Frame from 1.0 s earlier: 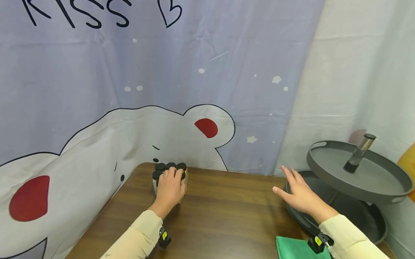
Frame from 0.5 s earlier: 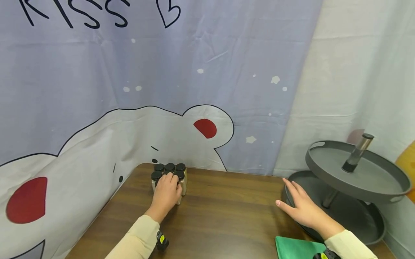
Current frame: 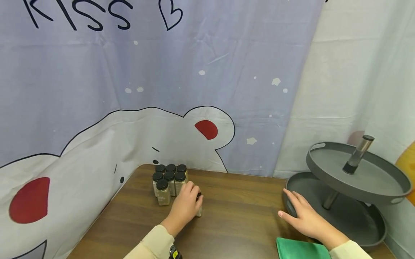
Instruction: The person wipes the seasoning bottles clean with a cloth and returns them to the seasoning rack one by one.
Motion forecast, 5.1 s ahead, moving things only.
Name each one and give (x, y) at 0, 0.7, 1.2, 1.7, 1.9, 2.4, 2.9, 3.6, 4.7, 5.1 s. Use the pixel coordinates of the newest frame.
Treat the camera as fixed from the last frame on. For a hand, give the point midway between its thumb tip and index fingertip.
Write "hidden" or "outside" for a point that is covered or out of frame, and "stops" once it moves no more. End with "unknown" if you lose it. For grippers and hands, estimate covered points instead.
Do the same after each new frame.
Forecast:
black-capped bottle of pale seasoning: (199, 206) (223, 212) (223, 212) (224, 212) (226, 212) (226, 212) (228, 213) stops
green cleaning cloth: (302, 250) (302, 250) (287, 231) (274, 214) (270, 208) (238, 210) (241, 207) stops
left hand: (201, 194) (227, 204) (222, 208) (225, 213) (228, 213) stops
right hand: (279, 200) (283, 214) unknown

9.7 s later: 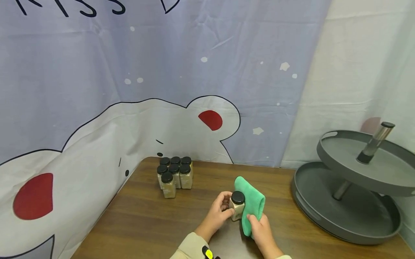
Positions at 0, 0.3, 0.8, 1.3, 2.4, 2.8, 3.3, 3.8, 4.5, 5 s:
black-capped bottle of pale seasoning: (237, 206) (237, 206) (237, 206) (238, 204) (235, 203) (233, 201) (236, 197) (236, 199) (233, 194) (242, 202)
green cleaning cloth: (252, 203) (252, 203) (252, 202) (253, 205) (250, 205) (249, 208) (259, 204) (255, 209) (267, 194) (255, 201)
right hand: (246, 213) (245, 213) (244, 212) (250, 216) (246, 216) (249, 217) (257, 206) (255, 210) (262, 201) (252, 208)

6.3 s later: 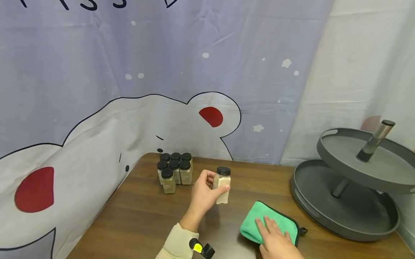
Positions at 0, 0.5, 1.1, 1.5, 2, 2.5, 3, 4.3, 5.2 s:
black-capped bottle of pale seasoning: (222, 185) (230, 188) (240, 193) (244, 193) (297, 185) (328, 196) (328, 201) (337, 210) (371, 221)
left hand: (222, 180) (231, 186) (241, 194) (244, 195) (227, 189) (218, 190) stops
right hand: (256, 230) (247, 199) (241, 185) (244, 186) (297, 178) (326, 190) (327, 194) (334, 200) (370, 211)

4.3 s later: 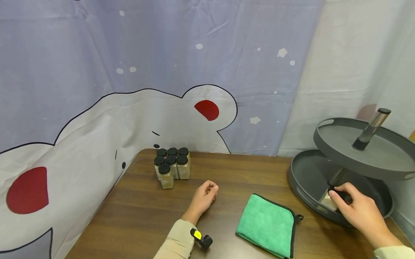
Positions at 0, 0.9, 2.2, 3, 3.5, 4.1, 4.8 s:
black-capped bottle of pale seasoning: (333, 199) (366, 209) (371, 208) stops
black-capped bottle of brownish seasoning: (166, 176) (166, 176) (165, 175) (222, 194) (231, 200) (239, 201) (239, 200)
green cleaning cloth: (267, 225) (267, 225) (267, 225) (269, 224) (266, 207) (260, 195) (259, 193)
left hand: (217, 187) (217, 187) (167, 172) (222, 194) (233, 198) (238, 201) (238, 201)
right hand: (330, 190) (365, 199) (270, 218) (258, 230) (270, 214) (255, 199) (254, 206)

